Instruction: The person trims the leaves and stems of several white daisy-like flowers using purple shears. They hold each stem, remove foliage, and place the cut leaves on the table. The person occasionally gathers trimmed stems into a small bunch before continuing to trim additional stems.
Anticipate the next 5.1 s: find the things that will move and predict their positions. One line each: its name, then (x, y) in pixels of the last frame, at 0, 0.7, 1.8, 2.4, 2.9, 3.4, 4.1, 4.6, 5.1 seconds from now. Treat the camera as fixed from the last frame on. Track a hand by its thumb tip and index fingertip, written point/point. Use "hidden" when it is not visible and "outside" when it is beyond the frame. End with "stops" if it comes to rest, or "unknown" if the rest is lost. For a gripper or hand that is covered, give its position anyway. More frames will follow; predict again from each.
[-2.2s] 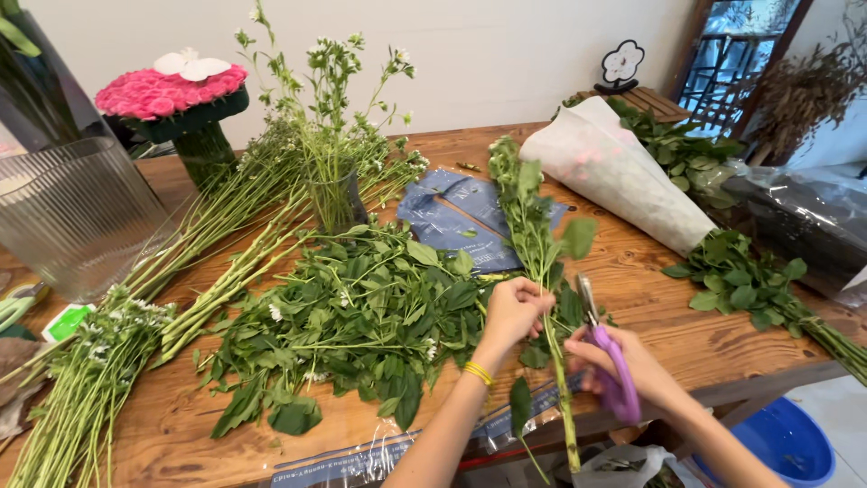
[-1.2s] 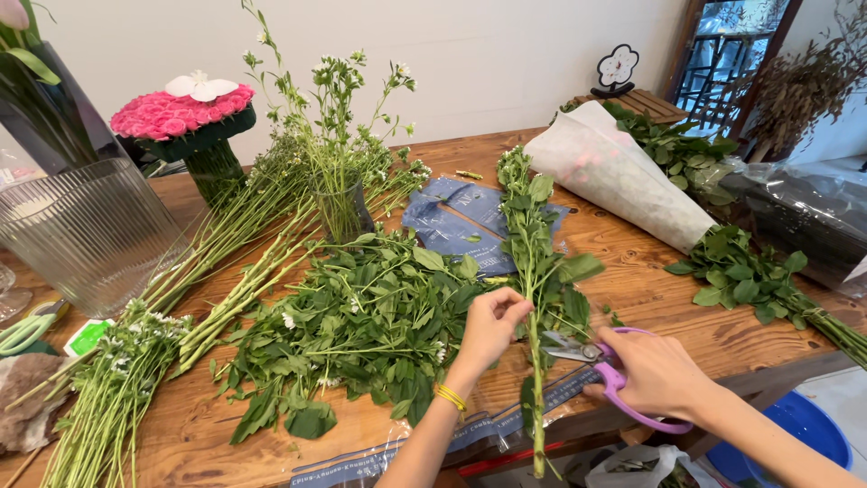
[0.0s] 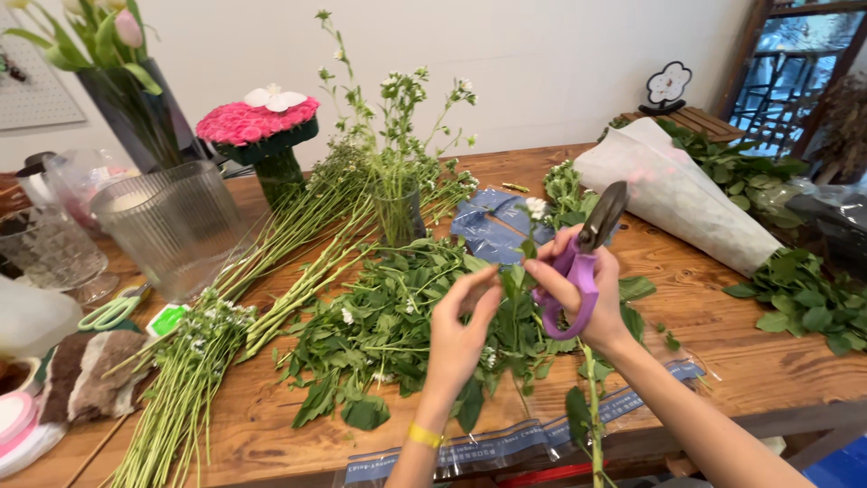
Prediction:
purple-handled shears: (583, 260) (611, 243) (676, 384) (679, 336) (697, 286) (669, 289) (747, 319) (677, 358) (642, 376)
long leafy flower stalk: (583, 319) (583, 319) (606, 313) (610, 320) (610, 320) (610, 320) (585, 313) (576, 314) (575, 315)
short white flower sprig: (528, 247) (453, 194) hidden hidden hidden hidden hidden hidden hidden
small leafy sprig: hidden hidden (633, 313) (598, 282) (607, 300) (606, 286) hidden hidden hidden
left hand: (500, 289)/(498, 268) (460, 214)/(468, 204) (630, 347)/(625, 344) (562, 313)/(564, 312) (577, 328)/(580, 330) (584, 323)/(583, 328) (594, 337)/(592, 340) (585, 312)/(575, 318) (585, 327)/(576, 330)
right hand: (525, 264)/(548, 255) (567, 261)/(576, 242) (696, 400)/(669, 364) (644, 346)/(654, 343) (626, 298)/(651, 281) (606, 297)/(625, 280) (699, 322)/(716, 315) (665, 375)/(667, 361) (654, 392)/(641, 366)

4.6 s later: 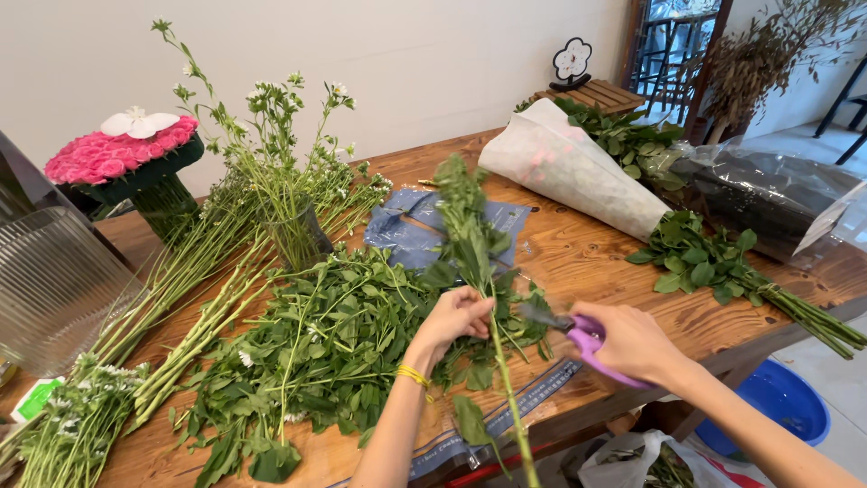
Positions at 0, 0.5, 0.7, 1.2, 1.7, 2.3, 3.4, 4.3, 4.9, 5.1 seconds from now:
purple-handled shears: (580, 332) (554, 353) (560, 341) (543, 271) (521, 246) (541, 218) (506, 239) (493, 265) (484, 269) (488, 276)
thin white daisy sprig: hidden (488, 282) (469, 262) (475, 280) (462, 247) (500, 217) (457, 247) (442, 291) (429, 287) (442, 283)
left hand: (494, 302)/(488, 308) (499, 316)/(491, 319) (483, 304)/(476, 317) (470, 309)/(478, 308) (471, 264)/(471, 245) (406, 308)/(386, 279) (473, 262)/(461, 247) (437, 257)/(445, 266) (442, 273)/(444, 287) (400, 262)/(407, 292)
right hand: (570, 350)/(572, 336) (566, 367)/(553, 344) (565, 344)/(560, 349) (497, 291)/(513, 266) (474, 263)/(491, 246) (499, 224)/(515, 217) (466, 249)/(482, 235) (461, 286)/(471, 269) (444, 294)/(457, 278) (448, 300)/(464, 283)

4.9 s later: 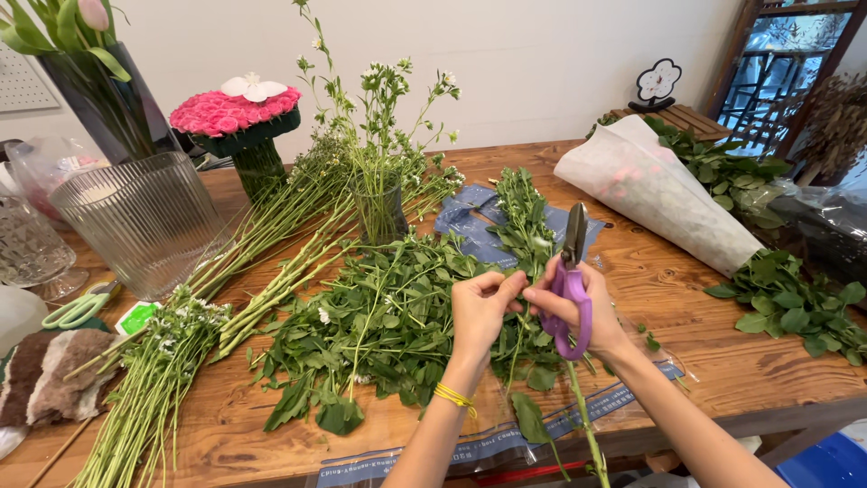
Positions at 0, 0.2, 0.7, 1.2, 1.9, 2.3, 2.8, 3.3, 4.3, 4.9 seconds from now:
purple-handled shears: (570, 278) (573, 286) (522, 281) (526, 293) (595, 319) (587, 363) (638, 364) (636, 367) (674, 249) (629, 232)
long leafy flower stalk: (555, 319) (555, 319) (555, 319) (555, 319) (555, 319) (555, 319) (600, 316) (577, 312) (580, 319) (580, 319)
thin white daisy sprig: (530, 285) (544, 283) (493, 286) (504, 289) (67, 404) (89, 388) stops
white daisy sprig: hidden hidden hidden hidden hidden hidden hidden hidden (623, 225) (590, 216)
left hand: (526, 275)/(525, 289) (485, 257)/(485, 287) (500, 282)/(491, 264) (434, 243)/(434, 268) (163, 375)/(122, 390) (480, 316)/(492, 331) (599, 320)/(584, 311) (578, 306)/(572, 308) (544, 325)/(540, 326) (526, 335)/(519, 340)
right hand: (524, 295)/(539, 282) (528, 303)/(546, 288) (487, 294)/(502, 280) (488, 316)/(504, 298) (565, 327)/(575, 319) (558, 375)/(578, 364) (599, 364)/(614, 358) (604, 377)/(615, 375) (618, 238)/(640, 235) (574, 228)/(601, 223)

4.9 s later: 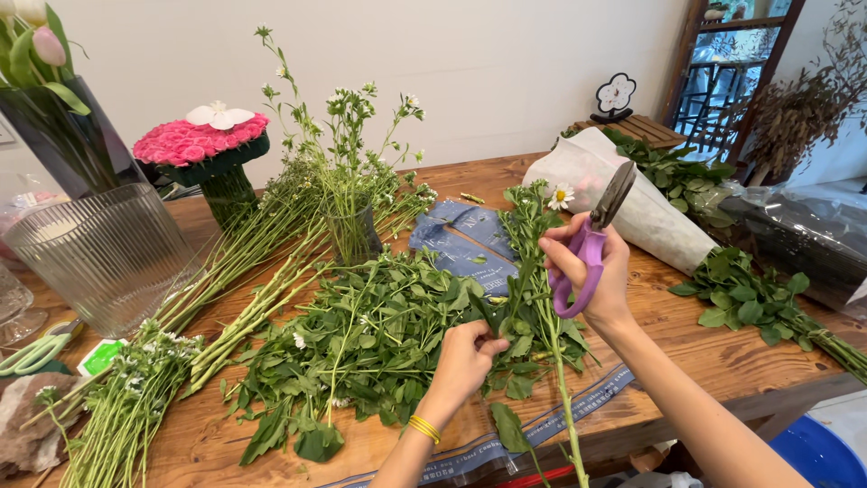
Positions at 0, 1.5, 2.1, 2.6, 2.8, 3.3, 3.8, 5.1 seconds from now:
purple-handled shears: (589, 241) (624, 367) (579, 360) (600, 330) (622, 300) (601, 252) (537, 252) (539, 235)
long leafy flower stalk: (553, 325) (548, 330) (531, 328) stops
leafy white daisy sprig: hidden (566, 268) (547, 259) (537, 259) (537, 254) (556, 262) (507, 250) (506, 247)
left hand: (504, 345)/(498, 350) (553, 311)/(554, 316) (535, 317)/(537, 316) (510, 306)/(515, 301) (506, 310)/(512, 304) (507, 324)/(513, 317) (501, 243)/(497, 237) (490, 274)/(498, 265)
right hand: (539, 240)/(563, 234) (624, 371)/(619, 358) (570, 363)/(577, 347) (599, 342)/(598, 322) (585, 311)/(603, 303) (549, 259)/(574, 249) (494, 265)/(515, 249) (491, 248)/(515, 239)

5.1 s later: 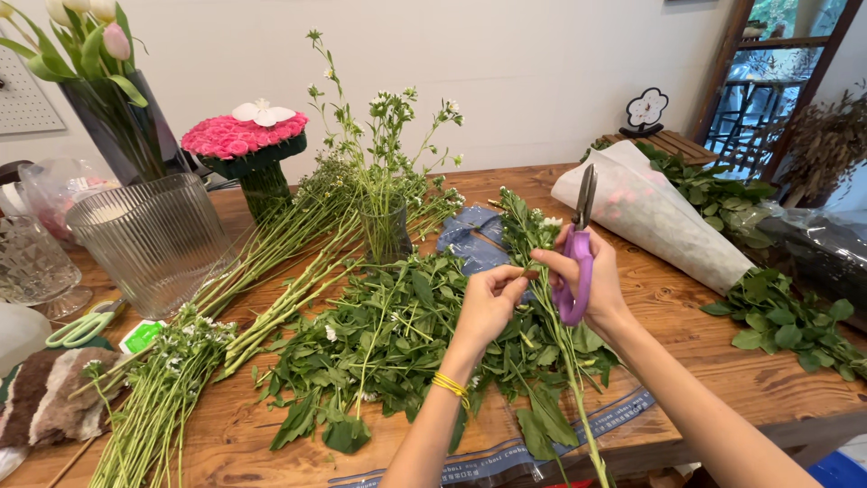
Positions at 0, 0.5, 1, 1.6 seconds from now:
purple-handled shears: (578, 244) (573, 248) (583, 237) (600, 257)
leafy white daisy sprig: (543, 255) (541, 256) (547, 246) (566, 263)
left hand: (525, 281)/(534, 272) (518, 269)/(523, 290) (516, 289)/(520, 301) (503, 316)/(499, 303)
right hand: (530, 255)/(553, 247) (528, 255)/(549, 248) (536, 240)/(561, 233) (552, 259)/(573, 253)

